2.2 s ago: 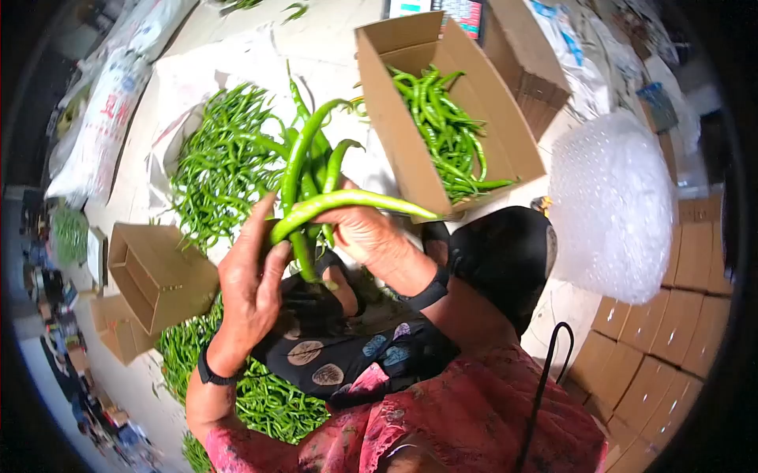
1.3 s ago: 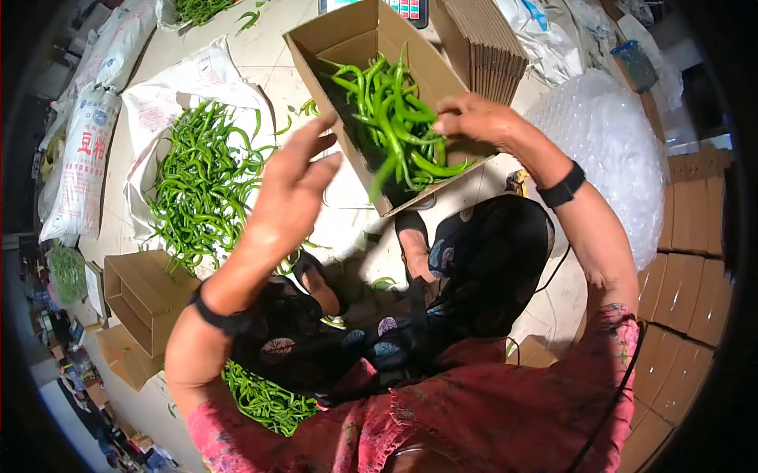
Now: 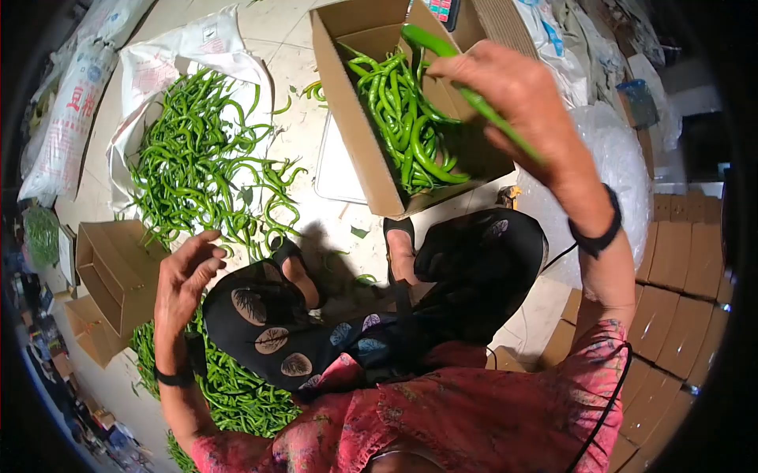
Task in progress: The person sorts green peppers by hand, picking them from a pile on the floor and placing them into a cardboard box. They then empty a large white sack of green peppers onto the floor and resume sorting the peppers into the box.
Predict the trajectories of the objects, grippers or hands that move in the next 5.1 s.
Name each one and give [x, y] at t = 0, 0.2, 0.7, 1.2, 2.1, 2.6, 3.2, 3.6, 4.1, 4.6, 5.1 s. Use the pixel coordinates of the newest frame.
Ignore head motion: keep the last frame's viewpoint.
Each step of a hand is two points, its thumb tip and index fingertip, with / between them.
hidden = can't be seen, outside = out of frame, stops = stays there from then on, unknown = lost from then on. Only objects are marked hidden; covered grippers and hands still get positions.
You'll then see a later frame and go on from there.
bunch of curly green peppers: hidden hidden hidden hidden [300, 220] [308, 222] [325, 226] [322, 221] [290, 221] [287, 218] [281, 226]
left hand: [218, 260]/[217, 238] [219, 275]/[217, 258] [268, 264]/[269, 259] [263, 218]/[259, 222] [268, 209]/[264, 204] [277, 185]/[276, 179] [258, 264]/[254, 256] [264, 230]/[262, 226] [282, 238]/[278, 235] [246, 239]/[247, 239] [255, 237]/[254, 236]
right hand: [474, 99]/[444, 78] [452, 161]/[406, 140] [268, 275]/[263, 267] [284, 224]/[285, 226] [287, 215]/[289, 216] [295, 212]/[297, 211] [309, 234]/[314, 231] [309, 229]/[312, 228] [287, 222]/[289, 228] [283, 221]/[283, 221] [272, 238]/[280, 240]

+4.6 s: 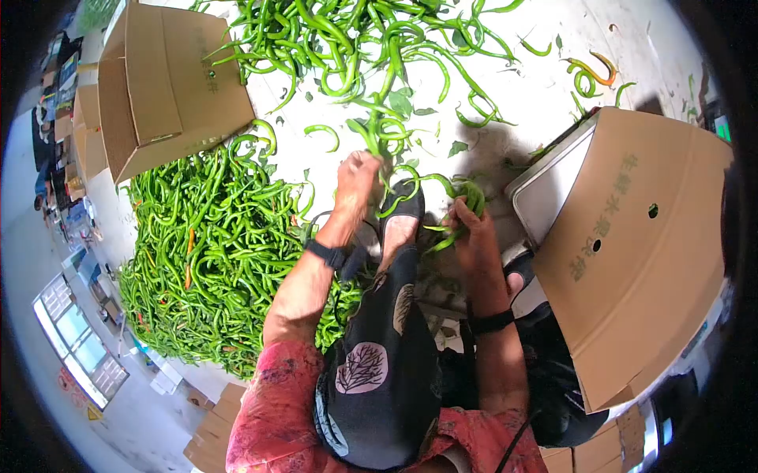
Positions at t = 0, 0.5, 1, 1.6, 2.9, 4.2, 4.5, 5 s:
bunch of curly green peppers: [464, 203] [451, 211] [447, 215] [471, 205] [481, 196] [484, 193] [485, 197] [491, 188]
bunch of long green peppers: hidden hidden hidden hidden hidden [458, 60] [465, 62] [489, 51]
handful of green peppers: hidden hidden hidden [391, 71] [397, 96] hidden hidden hidden
left hand: [375, 162]/[375, 160] [405, 191]/[402, 184] [436, 231]/[436, 223] [369, 212]/[371, 202] [387, 116]/[393, 110] [470, 184]/[474, 184] [464, 68]/[475, 60] [469, 65]/[490, 54]
right hand: [458, 205]/[454, 198] [432, 220]/[433, 220] [446, 215]/[440, 202] [462, 212]/[464, 198] [477, 191]/[476, 189] [481, 198]/[477, 178] [480, 206]/[479, 191] [491, 203]/[488, 180]

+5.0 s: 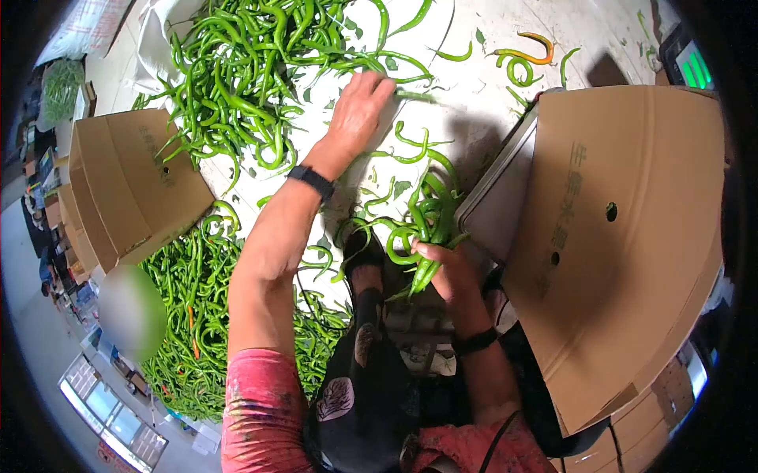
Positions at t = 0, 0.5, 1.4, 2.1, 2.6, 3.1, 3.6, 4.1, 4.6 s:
bunch of curly green peppers: [429, 227] [431, 220] [441, 221] [470, 414] hidden hidden [656, 370] [656, 370] hidden
bunch of long green peppers: [391, 85] [404, 86] [361, 60] [255, 441] hidden hidden hidden [676, 321] [676, 321]
left hand: [377, 105]/[393, 87] [392, 102]/[391, 87] [382, 79]/[375, 75] outside unknown
right hand: [424, 247]/[421, 221] [426, 246]/[424, 219] [438, 241]/[432, 221] [463, 451]/[477, 416] unknown

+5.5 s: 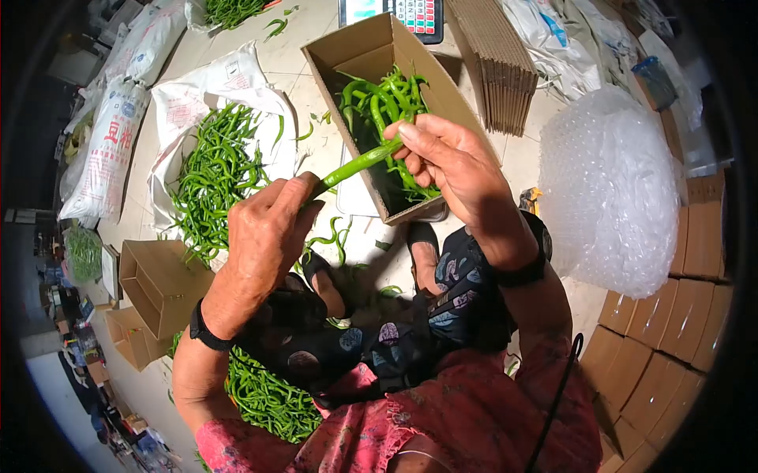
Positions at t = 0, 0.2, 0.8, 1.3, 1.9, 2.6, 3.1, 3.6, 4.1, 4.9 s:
open cardboard box: [394, 116] [394, 116] [376, 148] [381, 139] [385, 144] [362, 157] [348, 166] [379, 158] [389, 154] [385, 154]
slender green pepper: [355, 166] [257, 215] hidden hidden hidden hidden hidden hidden hidden hidden
left hand: [310, 208]/[310, 185] [223, 243]/[219, 240] [335, 169]/[338, 153] [390, 190]/[393, 157] [354, 104]/[346, 89] [293, 194]/[296, 186] [287, 201]/[292, 191] [314, 191]/[314, 181] [315, 184]/[317, 174] [328, 192]/[329, 188]
right hand: [408, 130]/[385, 138] [379, 235]/[371, 194] [384, 245]/[384, 236] [395, 253]/[386, 232] [466, 148]/[454, 130] [433, 142]/[433, 127] [416, 148]/[419, 143] [456, 132]/[445, 139] [459, 147]/[465, 145] [414, 150]/[394, 128]

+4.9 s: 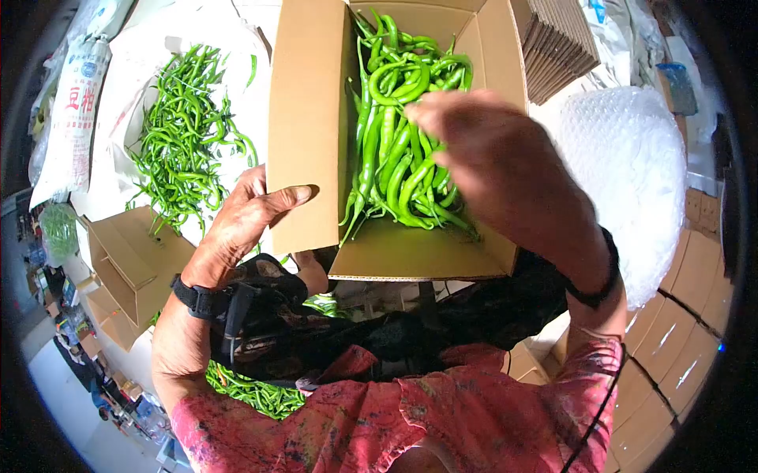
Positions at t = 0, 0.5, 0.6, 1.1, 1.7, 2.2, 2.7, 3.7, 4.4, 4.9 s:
left hand: [311, 196]/[312, 179] [307, 202]/[310, 188] [303, 196]/[311, 187] [307, 195]/[313, 188] [306, 200]/[313, 189] [310, 197]/[315, 189] [306, 204]/[311, 190] [298, 218]/[294, 174] [295, 214]/[291, 175] [300, 214]/[296, 181]
right hand: [453, 156]/[425, 114] [475, 207]/[463, 193] [468, 193]/[457, 178] [421, 120]/[420, 116] [460, 64]/[441, 43] [452, 66]/[434, 54] [468, 88]/[464, 85] [452, 165]/[441, 154] [458, 199]/[460, 194] [425, 228]/[429, 215]

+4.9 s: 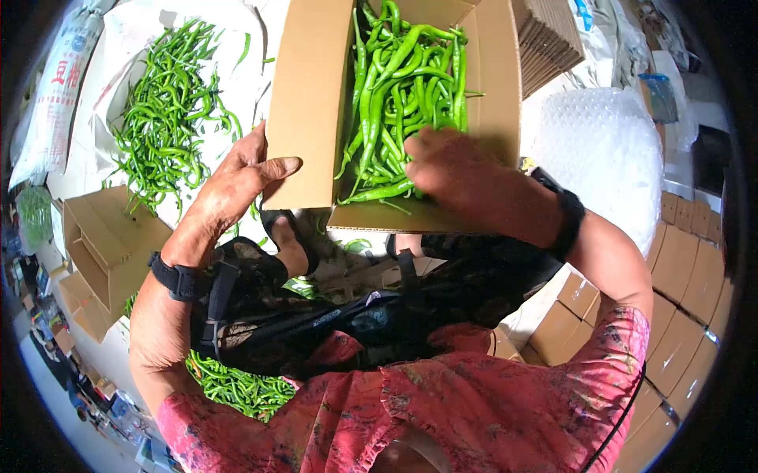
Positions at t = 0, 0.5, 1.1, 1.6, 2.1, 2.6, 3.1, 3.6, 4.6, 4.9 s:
open cardboard box: [397, 109] [422, 91] stops
long curved green pepper: hidden hidden [226, 140] [226, 130] [194, 153] [246, 170] [318, 181] [310, 200] [245, 162] [257, 179]
bunch of small green peppers: hidden hidden hidden hidden hidden hidden hidden [250, 204] [249, 177] [209, 263]
left hand: [304, 164]/[299, 136] [202, 113]/[231, 97] [242, 191]/[241, 183] [237, 152]/[233, 149] [208, 173]/[217, 162] [251, 191]/[268, 186] [281, 141]/[279, 126] [209, 222]/[199, 211] [248, 192]/[231, 181] [205, 279]/[194, 267]
right hand: [424, 190]/[427, 178] [402, 216]/[382, 182] [327, 283]/[308, 271] [302, 223]/[300, 216] [314, 209]/[316, 208] [260, 175]/[259, 175] [325, 193]/[326, 193] [310, 178]/[308, 178] [252, 167]/[253, 170] [273, 186]/[274, 193]

